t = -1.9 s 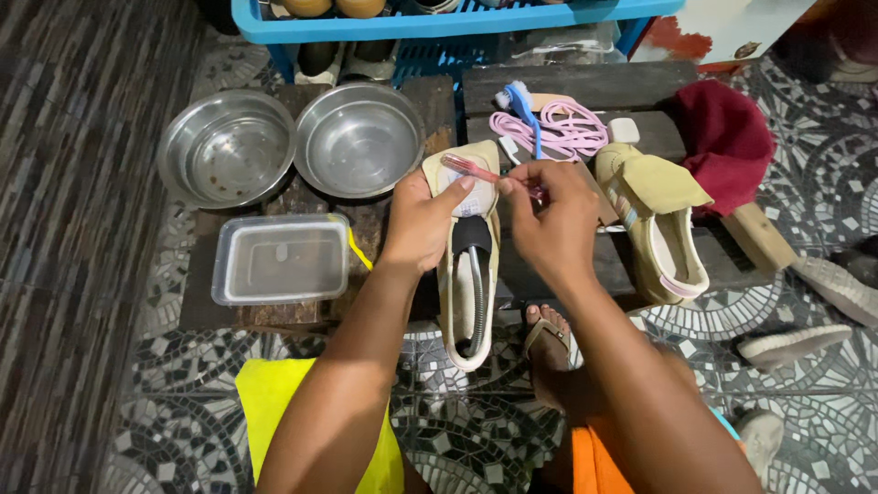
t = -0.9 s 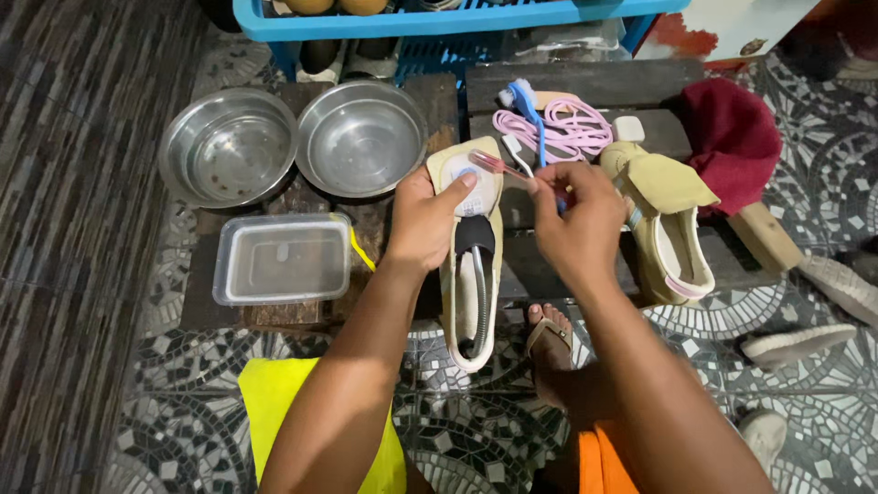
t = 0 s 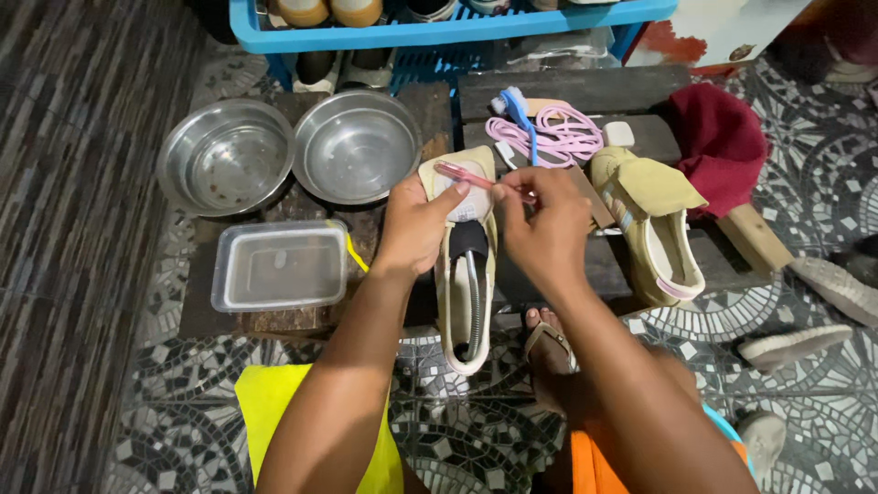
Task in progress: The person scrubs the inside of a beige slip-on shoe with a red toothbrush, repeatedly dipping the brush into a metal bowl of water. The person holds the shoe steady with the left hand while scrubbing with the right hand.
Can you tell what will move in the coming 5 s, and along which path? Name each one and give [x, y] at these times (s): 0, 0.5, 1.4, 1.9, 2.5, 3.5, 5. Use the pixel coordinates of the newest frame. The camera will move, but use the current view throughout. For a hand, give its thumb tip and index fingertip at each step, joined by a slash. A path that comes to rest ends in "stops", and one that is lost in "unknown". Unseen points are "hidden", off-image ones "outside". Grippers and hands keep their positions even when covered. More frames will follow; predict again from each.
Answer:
red toothbrush: [486, 182] [504, 182] [516, 178] [517, 168] [475, 144] [367, 135] [359, 98]
left hand: [473, 181]/[467, 160] [477, 183]/[472, 163] [475, 183]/[468, 163] [480, 180]/[472, 155] [436, 168]/[450, 170] [428, 197]/[419, 206] [444, 179]/[447, 194]
right hand: [498, 188]/[503, 185] [515, 188]/[524, 187] [528, 186]/[537, 184] [531, 175]/[543, 175] [503, 151]/[515, 143] [395, 131]/[383, 124] [379, 95]/[386, 37]

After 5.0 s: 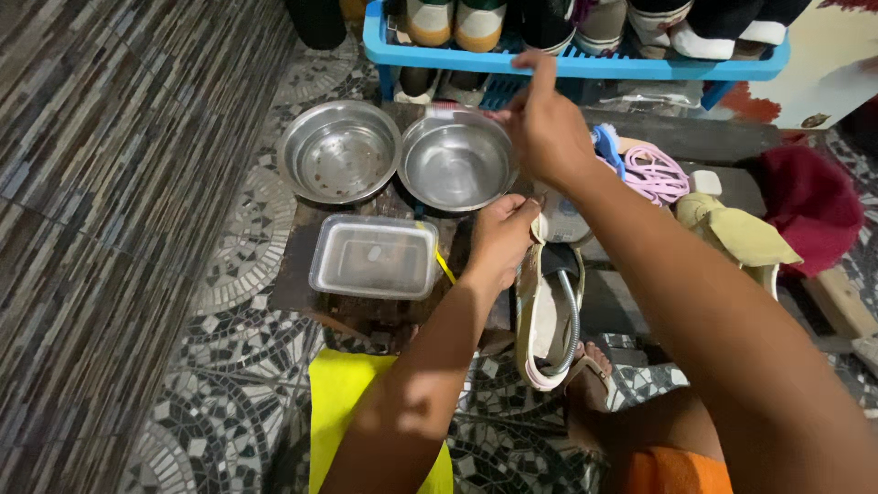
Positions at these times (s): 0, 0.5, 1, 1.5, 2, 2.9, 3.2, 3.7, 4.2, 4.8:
red toothbrush: [480, 115] [485, 111] [490, 107] [561, 105] [615, 218] [603, 213] [619, 202] [624, 217] [605, 224] [629, 224]
left hand: [539, 200]/[540, 214] [534, 207]/[538, 211] [532, 204]/[538, 199] [552, 191]/[564, 199] [553, 176]/[560, 187] [551, 175]/[559, 187] [550, 175]/[556, 185] [544, 175]/[552, 183] [544, 173]/[551, 179] [543, 173]/[549, 175]
right hand: [499, 115]/[519, 65] [496, 130]/[501, 119] [507, 110]/[522, 72] [586, 115]/[575, 97] [635, 220]/[642, 215] [624, 211]/[632, 207] [638, 205]/[645, 199] [642, 219]/[649, 214] [617, 222]/[622, 218] [639, 224]/[647, 219]

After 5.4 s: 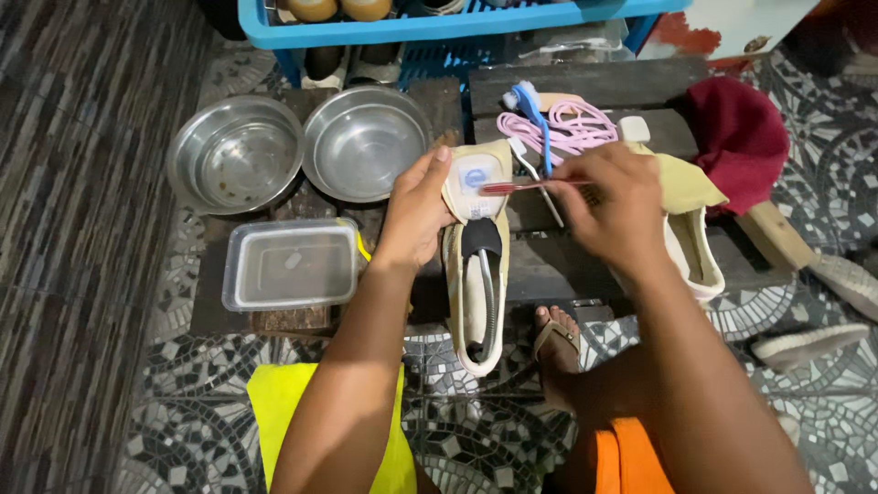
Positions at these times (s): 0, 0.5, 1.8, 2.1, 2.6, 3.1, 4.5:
red toothbrush: [536, 185] [523, 190] [529, 169] [540, 165] [511, 184] [544, 164] [521, 163]
right hand: [550, 184]/[558, 175] [535, 188]/[543, 181] [539, 167]/[549, 165] [552, 163]/[562, 160] [523, 181]/[530, 176] [554, 165]/[562, 156] [541, 166]/[547, 159]

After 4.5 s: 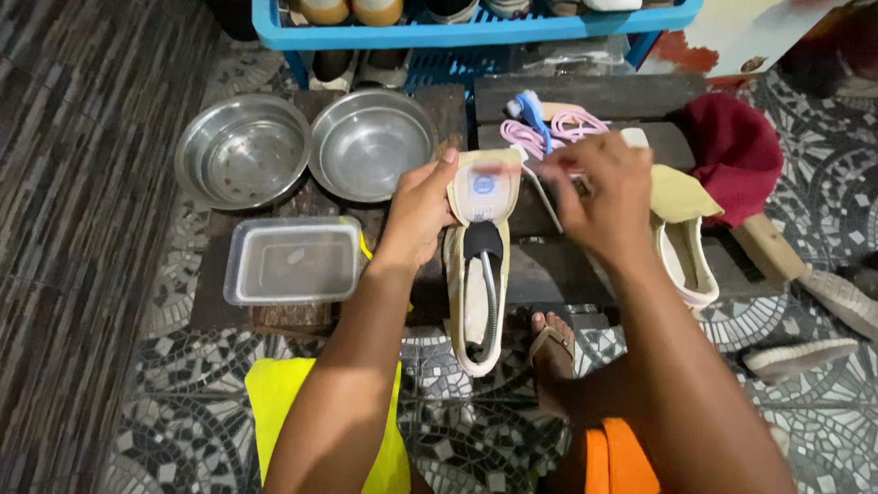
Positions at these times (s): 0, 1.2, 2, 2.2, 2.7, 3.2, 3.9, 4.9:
red toothbrush: [524, 167] [525, 202] [538, 181] [517, 191] [544, 169] [511, 173] [516, 196] [536, 177]
right hand: [544, 171]/[550, 164] [535, 197]/[542, 194] [547, 179]/[555, 178] [525, 189]/[531, 184] [554, 172]/[564, 163] [520, 174]/[524, 166] [527, 188]/[529, 185] [551, 175]/[557, 171]

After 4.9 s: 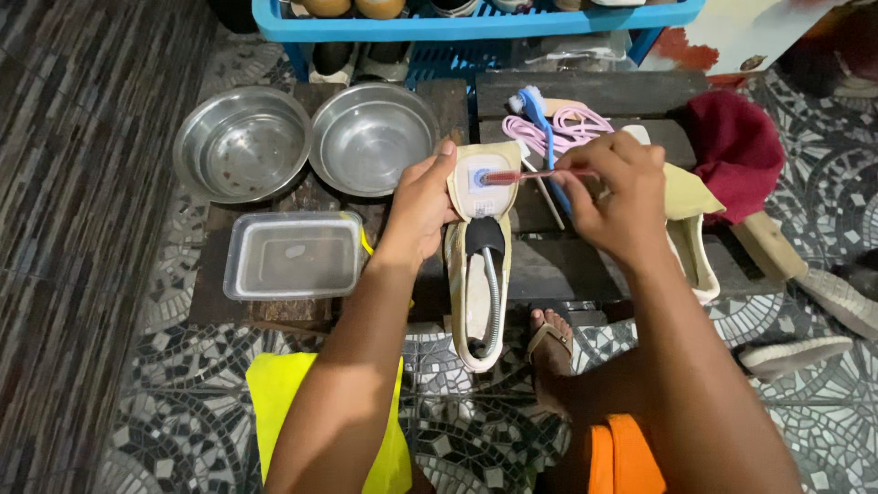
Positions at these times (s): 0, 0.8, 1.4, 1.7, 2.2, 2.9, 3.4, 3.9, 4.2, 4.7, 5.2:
red toothbrush: [540, 174] [521, 174] [513, 192] [520, 195] [529, 197] [553, 158] [439, 122] [387, 136] [383, 110] [385, 106] [349, 144]
left hand: [454, 142]/[470, 156] [453, 144]/[469, 158] [453, 142]/[469, 158] [454, 141]/[470, 158] [452, 141]/[467, 155] [454, 167]/[459, 165] [430, 197]/[430, 183] [302, 162]/[317, 160] [277, 164]/[290, 160] [254, 169]/[270, 157] [215, 173]/[233, 167]
right hand: [555, 172]/[562, 168] [546, 177]/[549, 171] [522, 189]/[525, 183] [532, 195]/[537, 188] [539, 197]/[545, 192] [566, 170]/[571, 162] [483, 124]/[464, 110] [414, 137]/[420, 127] [391, 108]/[404, 69] [403, 109]/[410, 54] [379, 157]/[395, 93]

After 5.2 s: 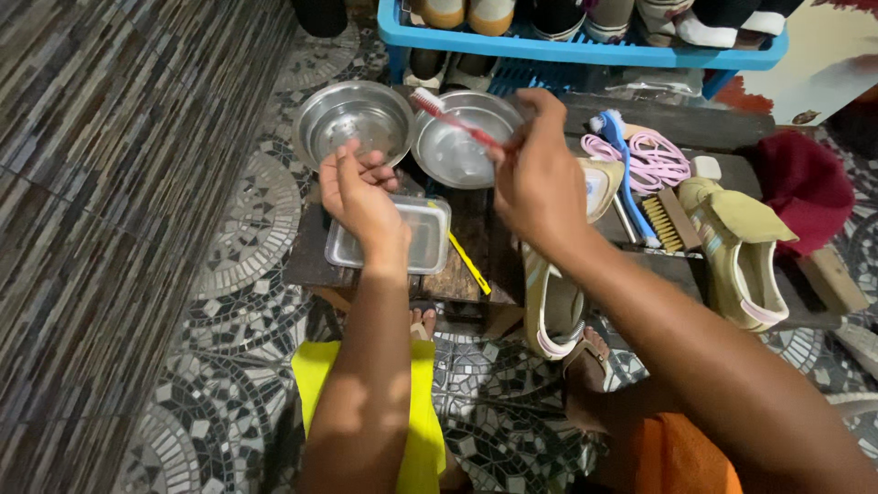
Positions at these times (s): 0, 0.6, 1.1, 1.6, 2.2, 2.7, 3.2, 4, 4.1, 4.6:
red toothbrush: [477, 134] [555, 142] [631, 149] [676, 150] [646, 136] [632, 123] [631, 129] [645, 127] [637, 134] [643, 135]
beige shoe with a shoe tree inside: [554, 270] [554, 270] [554, 270] [575, 254] [572, 249] stops
left hand: [341, 149]/[354, 146] [298, 161]/[309, 153] [463, 153]/[460, 144] [559, 171]/[566, 174] [557, 165]/[567, 185] [562, 164]/[572, 185] [558, 165]/[571, 184] [556, 162]/[570, 179] stops
right hand: [500, 150]/[530, 95] [478, 232]/[473, 229] [689, 168]/[699, 134] [697, 142]/[701, 123] [641, 143]/[662, 111] [620, 129]/[626, 112] [618, 138]/[621, 121] [642, 133]/[647, 117] [634, 136]/[639, 122] [636, 141]/[642, 129]

